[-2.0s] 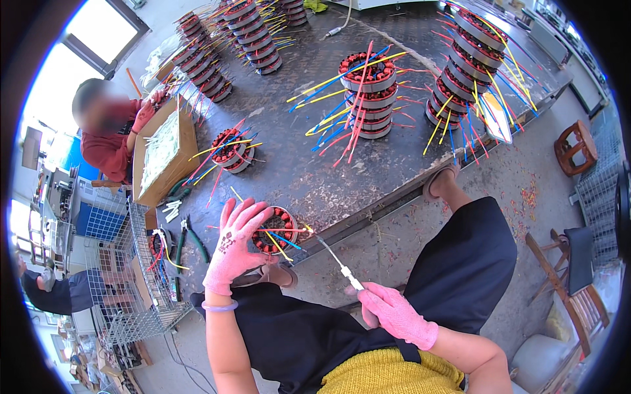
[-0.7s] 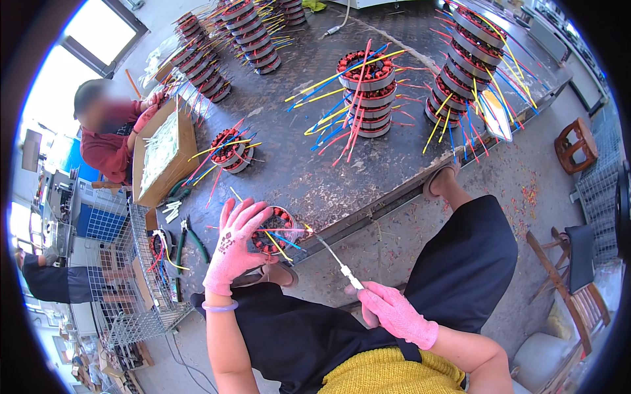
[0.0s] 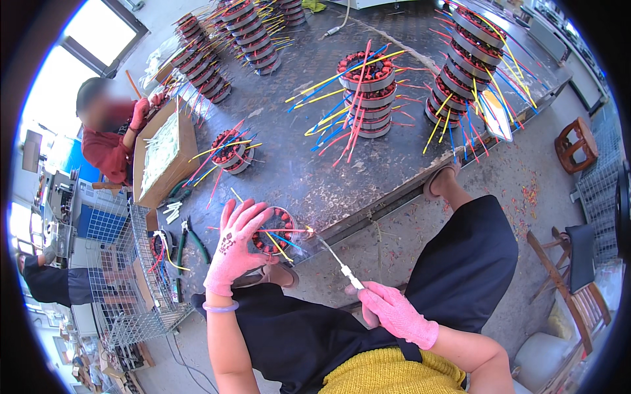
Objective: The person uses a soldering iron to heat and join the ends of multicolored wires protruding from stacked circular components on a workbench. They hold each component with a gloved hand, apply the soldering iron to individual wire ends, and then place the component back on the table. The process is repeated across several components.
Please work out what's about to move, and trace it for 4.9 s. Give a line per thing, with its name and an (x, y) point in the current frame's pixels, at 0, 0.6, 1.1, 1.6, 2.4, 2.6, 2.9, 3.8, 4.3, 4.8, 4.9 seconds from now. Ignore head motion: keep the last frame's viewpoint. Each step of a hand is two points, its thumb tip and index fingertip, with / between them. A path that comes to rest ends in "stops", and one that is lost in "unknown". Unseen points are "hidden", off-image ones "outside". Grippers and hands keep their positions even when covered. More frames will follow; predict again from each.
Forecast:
soldering torch with white handle and thin metal nozzle: (356, 280) (359, 279) (382, 273) (385, 269) (364, 279) (360, 279) (356, 278) stops

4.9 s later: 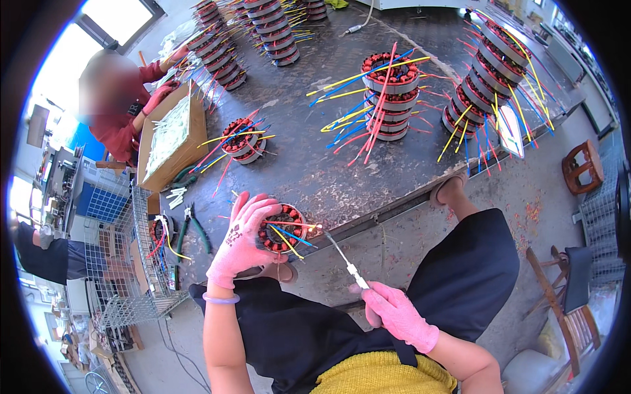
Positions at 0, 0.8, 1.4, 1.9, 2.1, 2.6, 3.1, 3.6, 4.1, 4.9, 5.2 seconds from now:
soldering torch with white handle and thin metal nozzle: (359, 279) (360, 279) (400, 274) (430, 268) (432, 264) (435, 256) (433, 257) (438, 260) (442, 268) (460, 260) (405, 274)
red-wound ring stator with colored wires: (281, 229) (280, 228) (274, 229) (232, 247) (203, 174) (235, 132) (234, 134) (236, 131) (229, 130) stops
red-wound ring stator with colored wires: (390, 72) (390, 72) (390, 72) (390, 72) (390, 72) (390, 72) (390, 72) (390, 72) (390, 72) (357, 72) (248, 198)
left hand: (283, 257)/(280, 208) (284, 256)/(282, 209) (286, 262)/(272, 206) (253, 288)/(217, 210) (227, 202)/(200, 157) (250, 147)/(226, 121) (250, 145)/(225, 121) (237, 154)/(219, 122) (225, 138)/(211, 110) (379, 104)/(343, 51) (281, 229)/(258, 169)
right hand: (366, 292)/(350, 291) (367, 293)/(351, 291) (407, 289)/(388, 285) (438, 281)/(414, 280) (440, 275)/(419, 279) (444, 264)/(441, 293) (442, 266)/(440, 293) (448, 270)/(432, 289) (450, 281)/(430, 292) (467, 276)/(443, 268) (418, 291)/(399, 280)

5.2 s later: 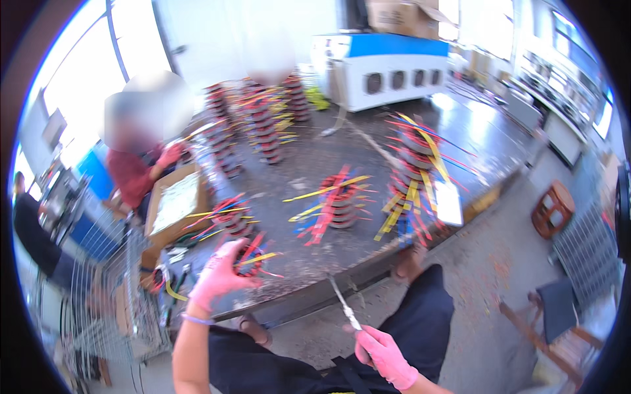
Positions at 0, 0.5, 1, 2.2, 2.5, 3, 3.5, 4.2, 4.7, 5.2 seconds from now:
soldering torch with white handle and thin metal nozzle: (354, 321) (342, 319) hidden (355, 318) (344, 316) (336, 323) (332, 338) (336, 336) (329, 339) (325, 339)
red-wound ring stator with colored wires: (244, 260) (238, 287) (238, 287) (238, 287) (250, 282) (255, 288) (255, 283) stops
left hand: (264, 284)/(253, 241) (227, 295)/(221, 257) outside (259, 282)/(254, 251) (268, 293)/(251, 249) (268, 302)/(258, 265) (264, 303)/(259, 263) (282, 298)/(260, 259) (266, 303)/(251, 260) (264, 301)/(256, 260)
right hand: (363, 332)/(351, 327) (350, 325)/(348, 340) (359, 326)/(355, 337) (361, 323)/(364, 340) (351, 320)/(352, 336) (339, 330)/(337, 336) (335, 348)/(328, 347) (338, 345)/(332, 345) (333, 349)/(326, 347) (329, 349)/(321, 348)

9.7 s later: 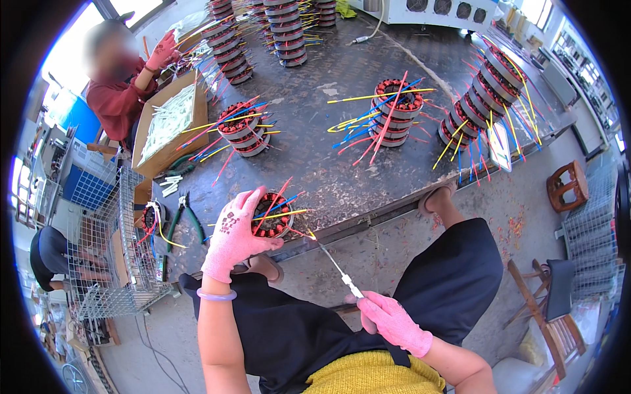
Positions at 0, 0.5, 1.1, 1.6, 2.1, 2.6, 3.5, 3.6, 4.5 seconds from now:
right hand: (361, 302)/(347, 302) (361, 301)/(346, 302) (362, 302)/(347, 303) (361, 301)/(346, 303) (365, 299)/(349, 299) (362, 297)/(347, 296) (352, 295)/(346, 306) (349, 293)/(337, 291) (352, 295)/(342, 300)

